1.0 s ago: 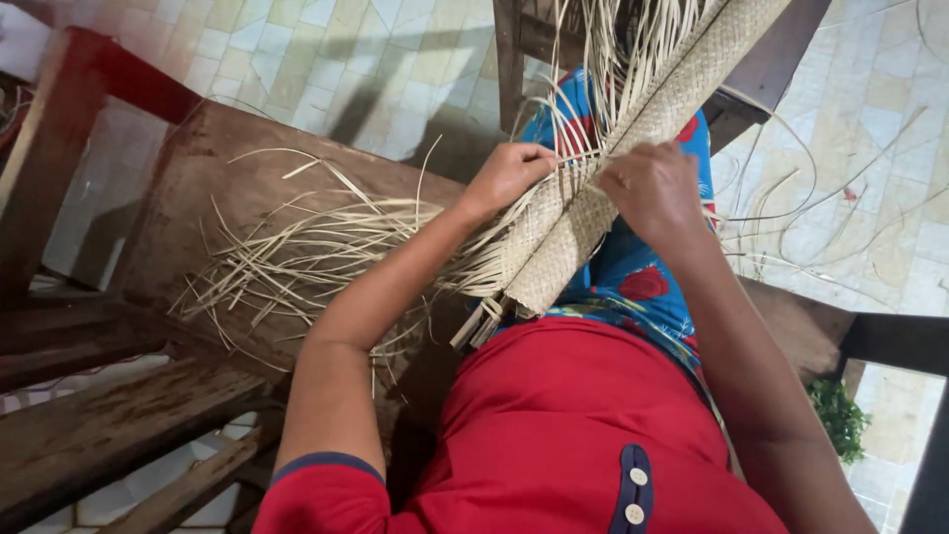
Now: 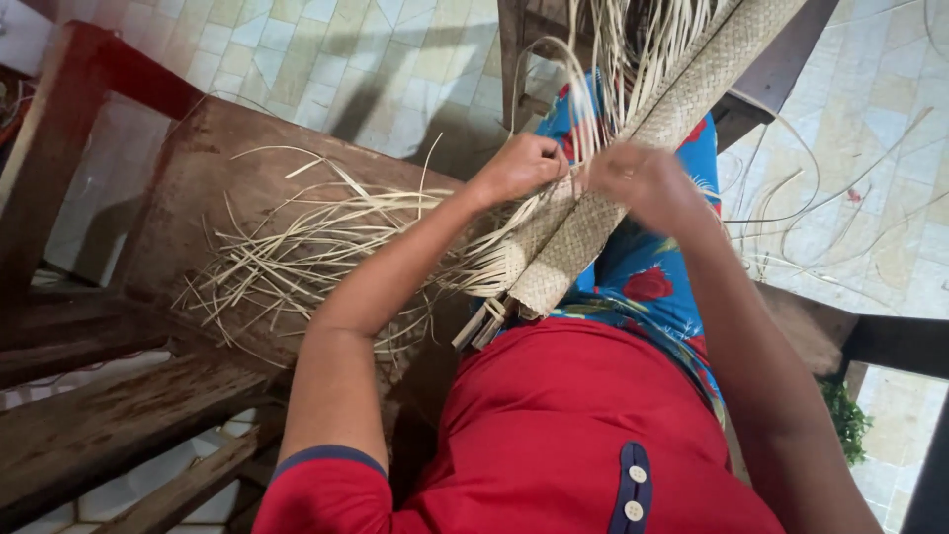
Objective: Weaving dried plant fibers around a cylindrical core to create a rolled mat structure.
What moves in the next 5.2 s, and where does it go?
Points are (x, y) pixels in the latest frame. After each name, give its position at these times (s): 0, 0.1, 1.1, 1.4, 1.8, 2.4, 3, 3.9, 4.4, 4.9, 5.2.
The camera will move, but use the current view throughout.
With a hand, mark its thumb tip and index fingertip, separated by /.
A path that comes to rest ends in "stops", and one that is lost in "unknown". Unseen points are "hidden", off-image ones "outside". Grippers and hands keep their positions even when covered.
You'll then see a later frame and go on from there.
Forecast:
left hand: (565, 168)/(565, 174) (565, 165)/(565, 173) (577, 169)/(580, 159) (571, 152)/(570, 159) (581, 166)/(574, 165) (584, 149)/(576, 159) (573, 161)/(569, 153) (590, 162)/(571, 168) (598, 140)/(593, 148) (606, 152)/(598, 158) (603, 155)/(601, 154)
right hand: (580, 182)/(582, 177) (575, 210)/(577, 203) (637, 119)/(614, 122) (604, 131)/(610, 140) (589, 157)/(612, 164) (609, 126)/(619, 138) (619, 96)/(616, 114) (619, 127)/(628, 139) (622, 134)/(634, 136) (627, 167)/(657, 162) (630, 117)/(634, 133)

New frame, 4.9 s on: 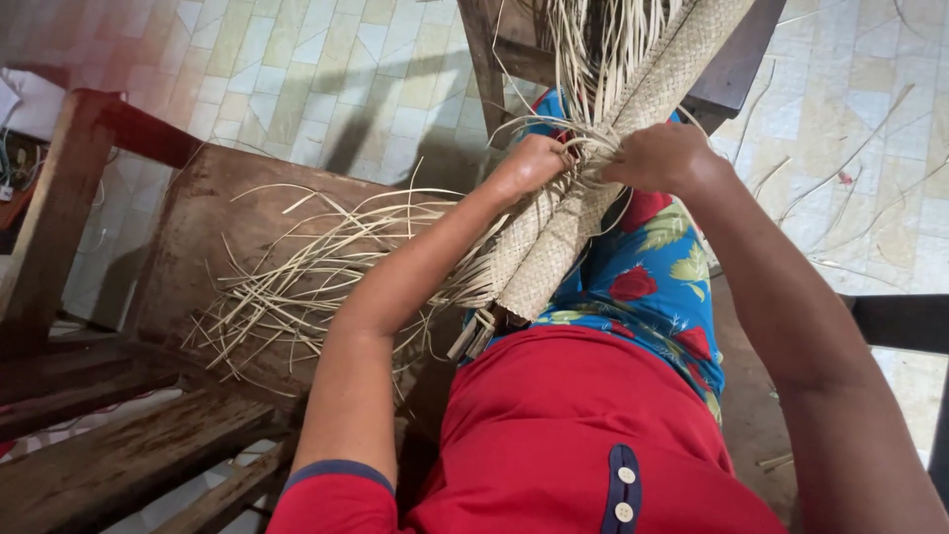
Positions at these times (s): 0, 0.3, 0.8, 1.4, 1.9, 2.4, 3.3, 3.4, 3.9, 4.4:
left hand: (578, 164)/(572, 171) (576, 167)/(575, 167) (572, 160)/(577, 160) (579, 170)/(582, 164) (573, 152)/(571, 156) outside/(402, 4) (543, 139)/(537, 157) (564, 138)/(551, 155) (581, 148)/(567, 153) (578, 140)/(572, 146)
right hand: (598, 177)/(629, 169) (591, 130)/(597, 145) (577, 146)/(592, 146) (551, 174)/(564, 156) (555, 203)/(575, 145) (615, 253)/(643, 210) (747, 247)/(773, 223) (743, 230)/(761, 208) (637, 176)/(633, 160) (587, 155)/(590, 146)

